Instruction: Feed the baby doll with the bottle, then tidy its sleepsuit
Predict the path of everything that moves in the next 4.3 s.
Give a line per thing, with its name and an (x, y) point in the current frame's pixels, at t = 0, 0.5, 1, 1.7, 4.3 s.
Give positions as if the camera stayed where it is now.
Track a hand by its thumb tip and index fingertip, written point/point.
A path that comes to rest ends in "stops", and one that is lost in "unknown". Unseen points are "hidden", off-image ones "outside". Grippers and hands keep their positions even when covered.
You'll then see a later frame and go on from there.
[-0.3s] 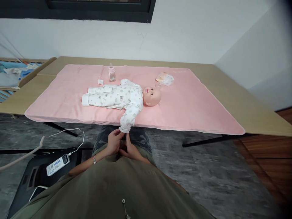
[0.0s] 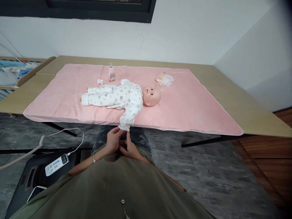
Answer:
left hand: (123, 127)/(122, 127) (126, 126)/(124, 124) (124, 120)/(125, 121) (125, 119)/(125, 120) (124, 119)/(126, 127)
right hand: (119, 148)/(127, 130) (121, 143)/(128, 127) (121, 139)/(130, 122) (127, 133)/(127, 124) (129, 106)/(125, 112)

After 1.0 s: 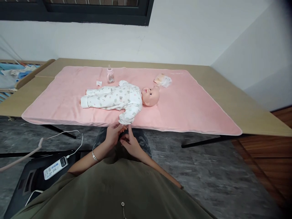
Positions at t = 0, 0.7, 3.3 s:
right hand: (120, 141)/(129, 124) (126, 135)/(126, 125) (128, 107)/(124, 114)

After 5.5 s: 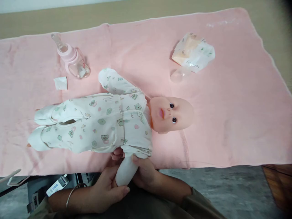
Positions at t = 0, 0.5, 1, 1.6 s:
right hand: (131, 157)/(121, 154) (141, 148)/(125, 156) (152, 162)/(146, 179) (151, 160)/(148, 157)

